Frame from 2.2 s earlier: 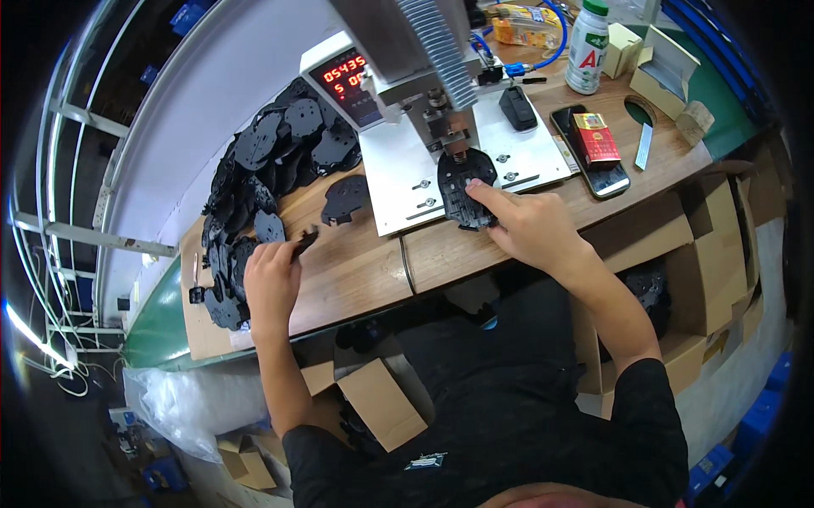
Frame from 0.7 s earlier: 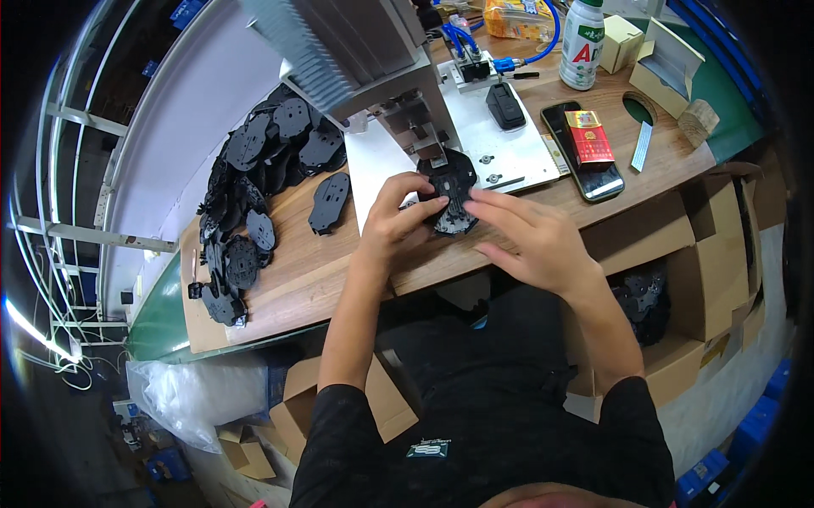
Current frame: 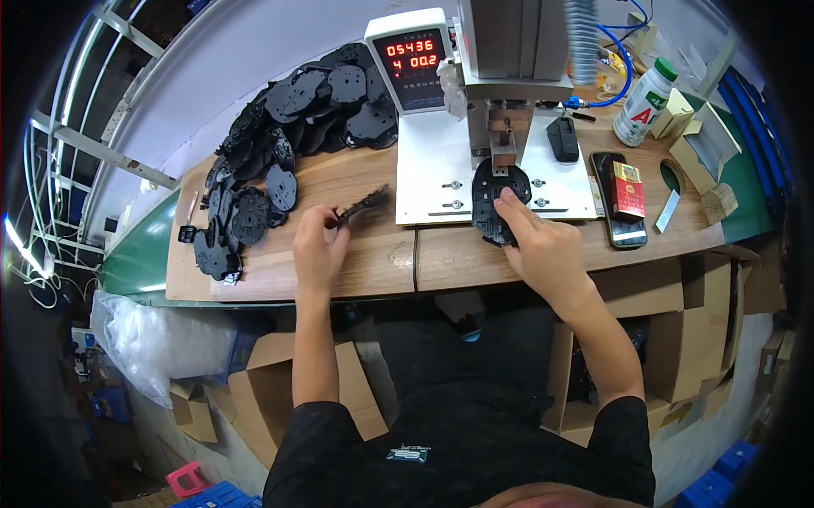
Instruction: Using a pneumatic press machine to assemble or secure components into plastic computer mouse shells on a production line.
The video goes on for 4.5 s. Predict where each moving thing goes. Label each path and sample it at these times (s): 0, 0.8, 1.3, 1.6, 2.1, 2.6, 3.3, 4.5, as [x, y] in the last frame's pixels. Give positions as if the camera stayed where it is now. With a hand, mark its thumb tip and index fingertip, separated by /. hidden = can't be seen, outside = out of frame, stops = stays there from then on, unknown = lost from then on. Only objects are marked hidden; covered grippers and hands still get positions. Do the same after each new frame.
black plastic mouse shell: [500, 201] [504, 199] [618, 349] [608, 354] hidden hidden hidden hidden
black plastic mouse shell: [360, 207] [369, 259] [505, 199] [509, 200] [498, 197] [502, 200] [495, 200] hidden
black plastic mouse shell: [249, 216] [249, 216] [249, 216] [249, 216] [249, 216] [249, 216] [307, 209] [502, 202]
black plastic mouse shell: [281, 188] [281, 188] [281, 188] [281, 188] [281, 188] [287, 188] [324, 173] [324, 173]
left hand: [354, 228]/[338, 218] [363, 278]/[367, 258] [478, 216]/[502, 200] [484, 220]/[505, 202] [479, 220]/[495, 200] [310, 198]/[284, 177] [313, 194]/[294, 187] [476, 223]/[495, 210]
right hand: [512, 243]/[504, 209] [515, 234]/[511, 200] [607, 349]/[610, 337] [607, 341]/[616, 320] [508, 248]/[502, 200] [514, 245]/[510, 201] [503, 246]/[504, 203] [591, 311]/[602, 286]

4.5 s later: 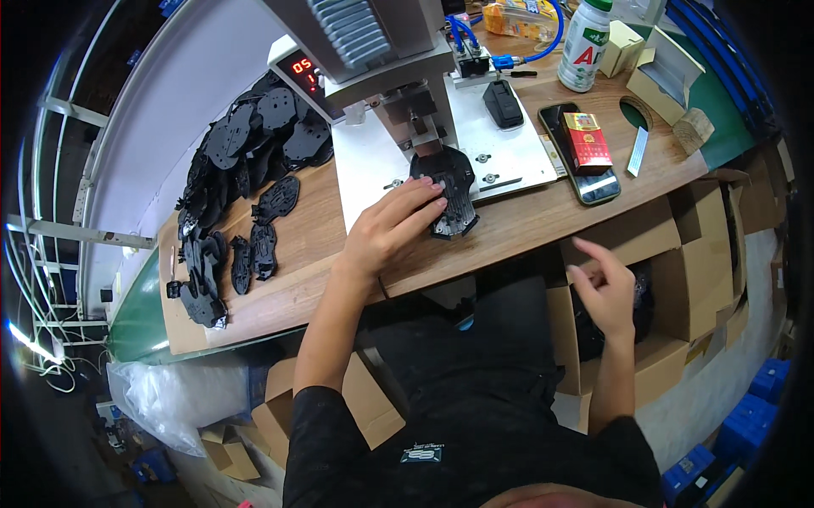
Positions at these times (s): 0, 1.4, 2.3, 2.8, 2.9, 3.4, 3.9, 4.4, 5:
black plastic mouse shell: [445, 190] [437, 191] [624, 313] hidden hidden hidden hidden hidden hidden
black plastic mouse shell: [277, 199] [277, 199] [277, 199] [277, 199] [277, 199] [277, 199] [332, 245] [351, 265] [415, 250]
black plastic mouse shell: [263, 249] [313, 297] [437, 193] [443, 192] [440, 193] [432, 194] [433, 192] [433, 194] [520, 233]
left hand: [426, 217]/[441, 200] [329, 319]/[326, 296] [421, 214]/[438, 194] [430, 216]/[449, 195] [430, 216]/[446, 195] [326, 200]/[306, 172] [335, 266]/[304, 241] [341, 315]/[329, 280] [387, 273]/[397, 257]
right hand: [576, 277]/[582, 248] [469, 227]/[455, 195] [609, 308]/[617, 288] [553, 272]/[558, 242] [504, 258]/[500, 216] [472, 229]/[455, 185] [475, 228]/[458, 183] [470, 234]/[458, 190] [539, 254]/[537, 218]

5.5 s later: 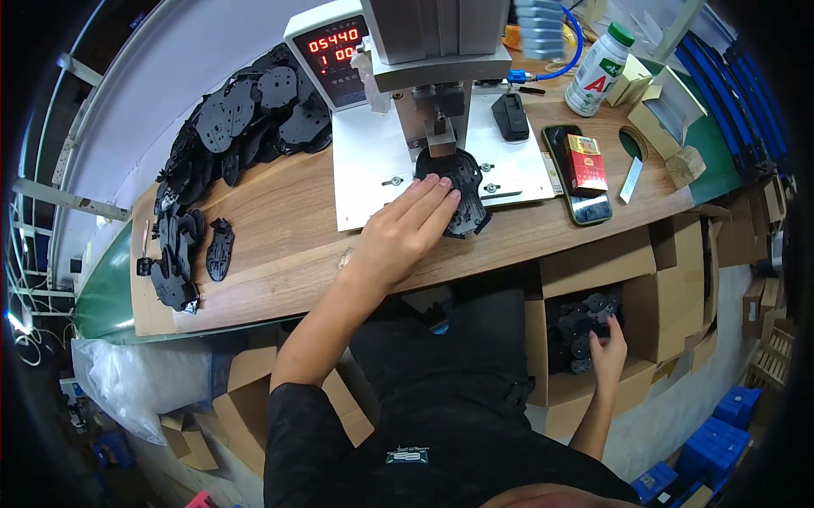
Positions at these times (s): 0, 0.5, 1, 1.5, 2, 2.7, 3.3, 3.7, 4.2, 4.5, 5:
black plastic mouse shell: [454, 192] [449, 188] [467, 183] [470, 187] [455, 193] [593, 338] hidden hidden hidden hidden hidden
black plastic mouse shell: [219, 249] [219, 249] [213, 261] [323, 288] [296, 309] [447, 194] [461, 193] [454, 190] [452, 191] [451, 191] [473, 188]
black plastic mouse shell: hidden hidden hidden hidden hidden hidden hidden hidden [224, 259] [259, 226] [364, 223]
black plastic mouse shell: hidden hidden hidden hidden hidden hidden hidden hidden [241, 271] [274, 241] [279, 228]
left hand: [431, 214]/[453, 194] [432, 215]/[446, 193] [263, 242]/[238, 223] [335, 319]/[331, 298] [290, 325]/[289, 311] [422, 214]/[443, 199] [436, 212]/[452, 194] [232, 246]/[226, 235] [236, 265]/[207, 242] [264, 227]/[235, 208] [337, 226]/[336, 222]
right hand: [595, 332]/[606, 316] [467, 242]/[455, 191] [482, 231]/[466, 183] [483, 234]/[463, 184] [476, 237]/[460, 193] [598, 350]/[605, 337] [478, 237]/[463, 188] [490, 224]/[468, 186] [492, 228]/[469, 188] [473, 235]/[461, 197] [486, 221]/[482, 186]

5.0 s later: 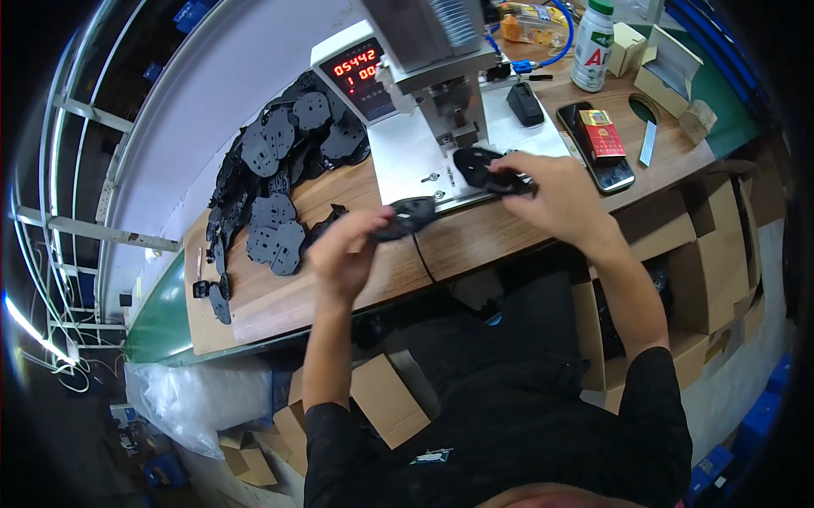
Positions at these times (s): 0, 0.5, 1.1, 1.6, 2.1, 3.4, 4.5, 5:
black plastic mouse shell: [492, 171] [649, 292] hidden hidden hidden hidden hidden hidden
black plastic mouse shell: [403, 218] [476, 179] [469, 181] [474, 182] [475, 181] [631, 278] hidden hidden
black plastic mouse shell: [326, 226] [326, 226] [326, 226] [322, 241] [362, 279] [471, 177] [460, 184] [464, 183]
black plastic mouse shell: [285, 248] [285, 248] [285, 248] [285, 248] [285, 248] [285, 248] [285, 248] [329, 253]
left hand: [379, 224]/[378, 220] [448, 200]/[458, 183] [436, 204]/[454, 186] [355, 261]/[339, 238] [373, 299]/[367, 283] [460, 203]/[476, 184] [324, 234]/[306, 205] [356, 262]/[313, 226]
right hand: [512, 201]/[502, 169] [648, 297]/[653, 285] [494, 228]/[482, 192] [499, 221]/[485, 192] [501, 223]/[484, 189] [629, 288]/[634, 280] [499, 217]/[481, 182] [503, 217]/[485, 182]

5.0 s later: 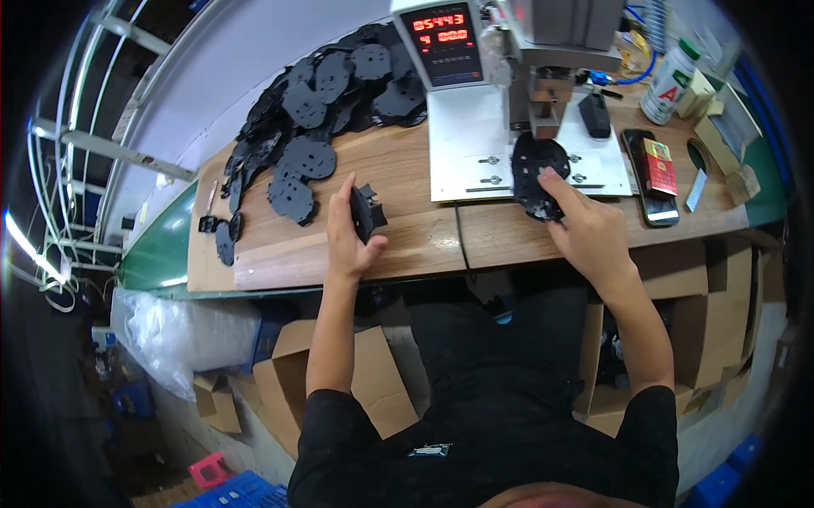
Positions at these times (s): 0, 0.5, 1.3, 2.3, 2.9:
black plastic mouse shell: [539, 177] [539, 177] [651, 325] hidden hidden
black plastic mouse shell: [366, 212] [378, 233] [535, 176] stops
black plastic mouse shell: [291, 198] [291, 198] [291, 198] [291, 198] [338, 214]
left hand: [391, 229]/[352, 181] [372, 228]/[363, 218] [519, 202]/[532, 193] [365, 179]/[358, 164] [341, 216]/[327, 210]
right hand: [552, 220]/[546, 181] [546, 225]/[541, 186] [644, 339]/[650, 331] [564, 214]/[551, 179] [564, 213]/[550, 179]

